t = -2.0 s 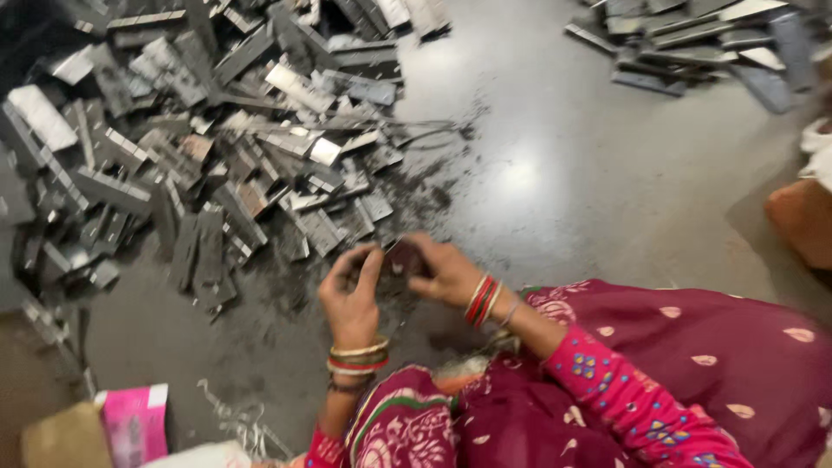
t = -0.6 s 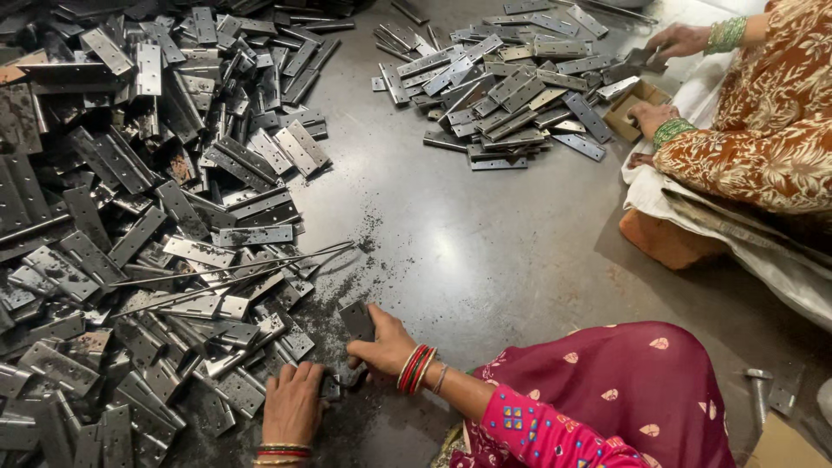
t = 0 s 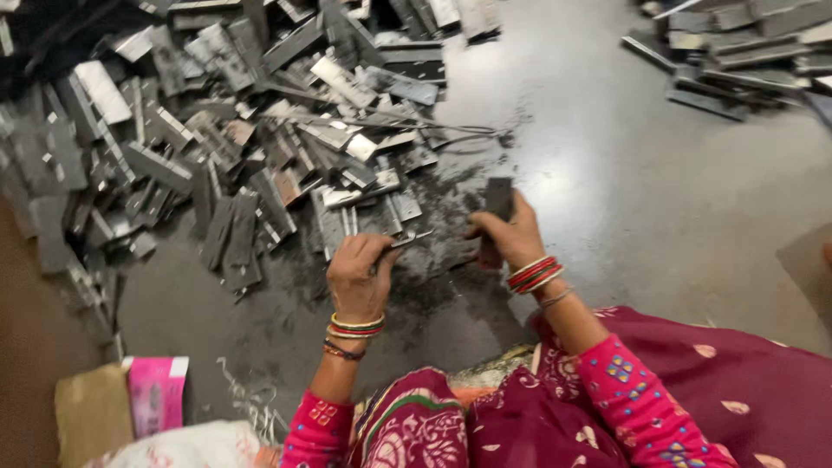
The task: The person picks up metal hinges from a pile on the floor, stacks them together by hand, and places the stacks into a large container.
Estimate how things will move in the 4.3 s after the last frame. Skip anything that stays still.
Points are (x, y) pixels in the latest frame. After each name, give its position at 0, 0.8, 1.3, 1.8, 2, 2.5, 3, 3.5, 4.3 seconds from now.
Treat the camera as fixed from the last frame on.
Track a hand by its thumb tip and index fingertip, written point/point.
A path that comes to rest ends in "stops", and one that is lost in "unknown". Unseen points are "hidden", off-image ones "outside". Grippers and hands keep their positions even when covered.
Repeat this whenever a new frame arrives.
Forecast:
stack of metal hinges: (498, 214) (462, 253) (480, 247) stops
steel hinge: hidden (360, 186) (374, 186) (379, 194) (381, 195) (387, 190) (389, 205) (375, 204) hidden
left hand: (396, 251)/(389, 243) (413, 215)/(415, 211) (365, 206)/(356, 199) (384, 221)/(353, 206) (378, 222)/(359, 206) (386, 206)/(379, 197) (396, 233)/(378, 217) (378, 216)/(368, 215) (400, 214)/(392, 215)
right hand: (475, 216)/(485, 200) (449, 243)/(446, 241) (467, 232)/(465, 230) (468, 234)/(467, 231) (466, 236)/(464, 230) (466, 236)/(468, 230) (467, 235)/(466, 229) (467, 233)/(465, 229) (458, 236)/(451, 232)

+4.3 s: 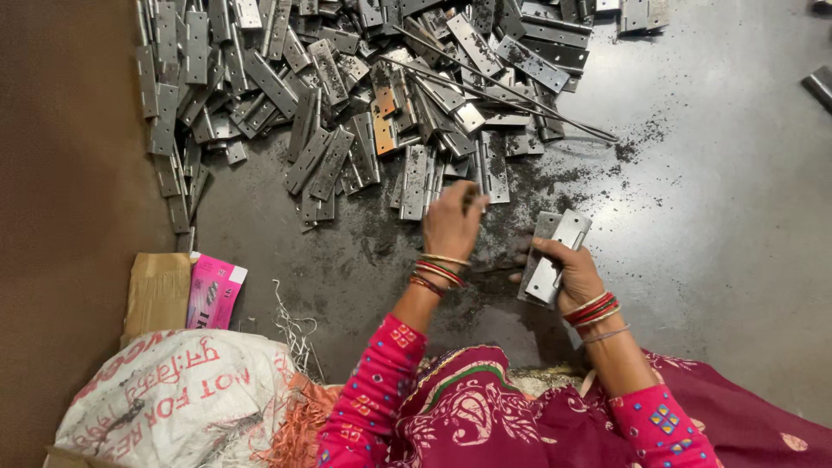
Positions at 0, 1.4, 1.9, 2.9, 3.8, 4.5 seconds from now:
stack of metal hinges: (554, 256) (556, 253) (556, 251) (530, 257) (521, 258) (550, 251)
steel hinge: (415, 182) (397, 186) (452, 207) (420, 176) (516, 241) hidden
left hand: (486, 199)/(477, 197) (377, 186)/(375, 188) (468, 200)/(455, 185) (419, 191)/(406, 175) (487, 239)/(486, 229) (444, 191)/(421, 179)
right hand: (541, 239)/(532, 232) (542, 237)/(535, 236) (544, 231)/(536, 234) (517, 245)/(517, 240) (516, 242)/(514, 229) (545, 241)/(535, 228)

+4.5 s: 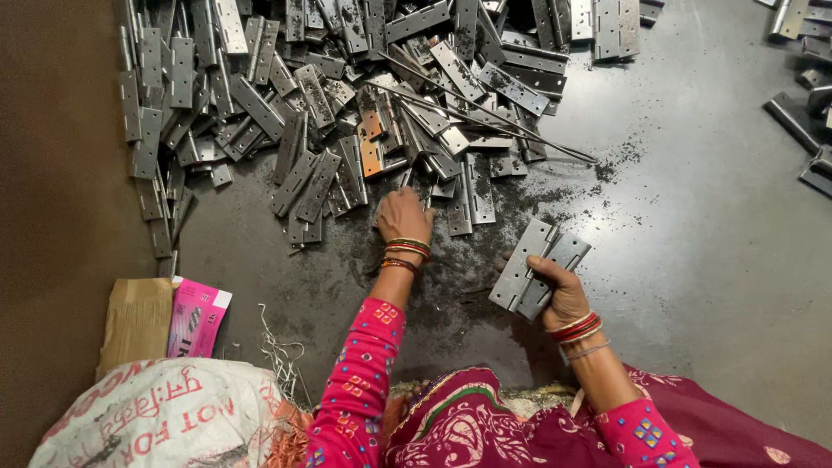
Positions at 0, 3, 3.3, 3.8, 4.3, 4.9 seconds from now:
stack of metal hinges: (537, 269) (493, 280) (502, 287) (523, 279) stops
steel hinge: (413, 192) hidden (374, 225) (472, 243) hidden hidden
steel hinge: hidden hidden hidden hidden (425, 155) (409, 184)
right hand: (532, 260)/(522, 247) (492, 276)/(495, 266) (502, 278)/(503, 266) (527, 264)/(520, 259) (524, 271)/(510, 263) (519, 273)/(504, 261)

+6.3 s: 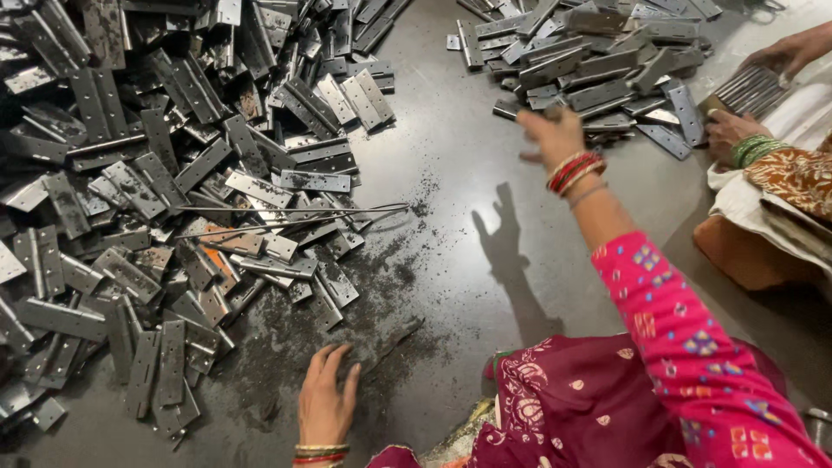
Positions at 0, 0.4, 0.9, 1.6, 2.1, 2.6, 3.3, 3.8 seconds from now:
stack of metal hinges: hidden hidden hidden (280, 278) (293, 310) (374, 350) (443, 305) (452, 282)
left hand: (355, 367)/(345, 346) (341, 317)/(324, 305) (308, 252)/(244, 251) (272, 257)/(229, 244) (297, 320)/(268, 302) (395, 378)/(369, 350) (427, 307)/(430, 277) (434, 285)/(435, 260)
right hand: (524, 117)/(546, 111) (426, 266)/(422, 260) (400, 297)/(398, 283) (379, 327)/(385, 306) (371, 332)/(380, 319) (364, 335)/(364, 338) (452, 299)/(434, 272) (455, 281)/(447, 261)

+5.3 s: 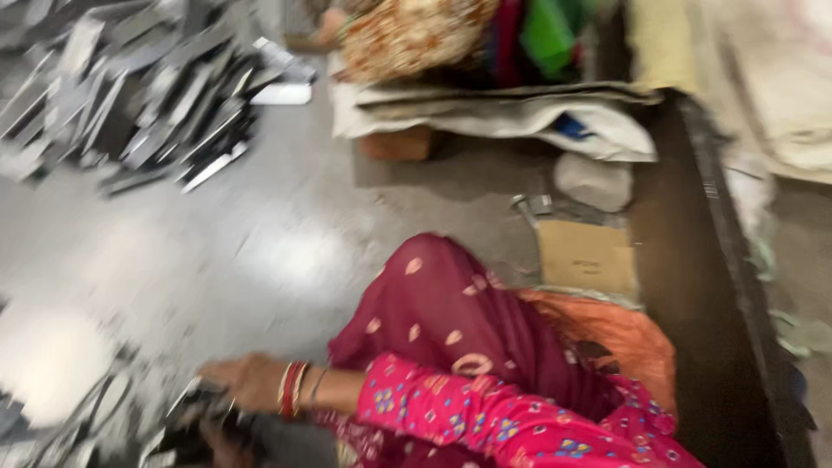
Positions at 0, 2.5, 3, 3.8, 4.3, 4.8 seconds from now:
stack of metal hinges: (198, 416) hidden hidden (250, 307) (231, 358) (225, 363)
steel hinge: hidden hidden hidden outside (140, 440) hidden

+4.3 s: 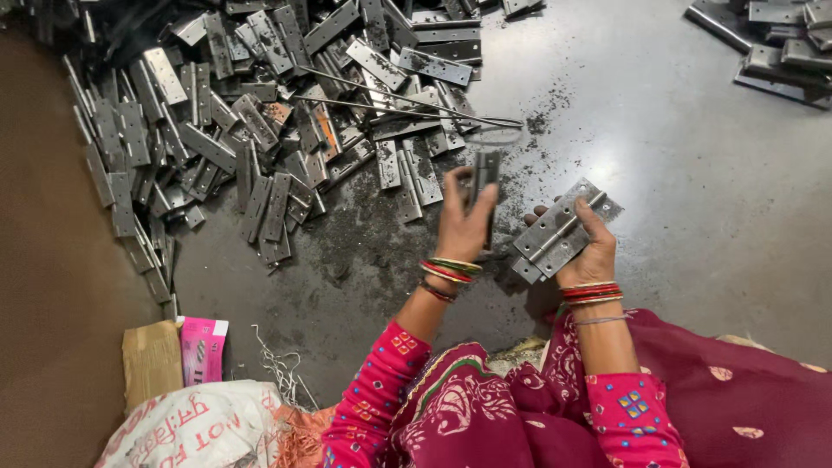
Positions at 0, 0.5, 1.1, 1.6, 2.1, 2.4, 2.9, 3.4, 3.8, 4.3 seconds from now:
stack of metal hinges: (566, 230) (559, 227) (551, 231) (553, 230) (552, 232) (545, 230) stops
steel hinge: (387, 164) (386, 157) (369, 159) (375, 187) (390, 215) (504, 225) hidden hidden hidden hidden
steel hinge: (407, 189) (407, 189) (407, 189) (407, 189) (407, 189) (407, 189) (404, 178) (412, 175) (399, 193) (434, 211)
left hand: (497, 193)/(478, 176) (417, 164)/(389, 159) (396, 165)/(377, 158) (362, 195)/(356, 190) (365, 192)/(387, 189) (492, 201)/(483, 182) (422, 192)/(388, 178) (420, 167)/(409, 173) (391, 212)/(385, 210) (426, 215)/(427, 217)
right hand: (583, 204)/(565, 200) (559, 213)/(548, 206) (549, 218)/(530, 214) (551, 217)/(532, 213) (555, 213)/(542, 206) (560, 208)/(538, 200) (541, 222)/(530, 212) (537, 224)/(527, 215) (538, 224)/(528, 215) (541, 216)/(525, 211)

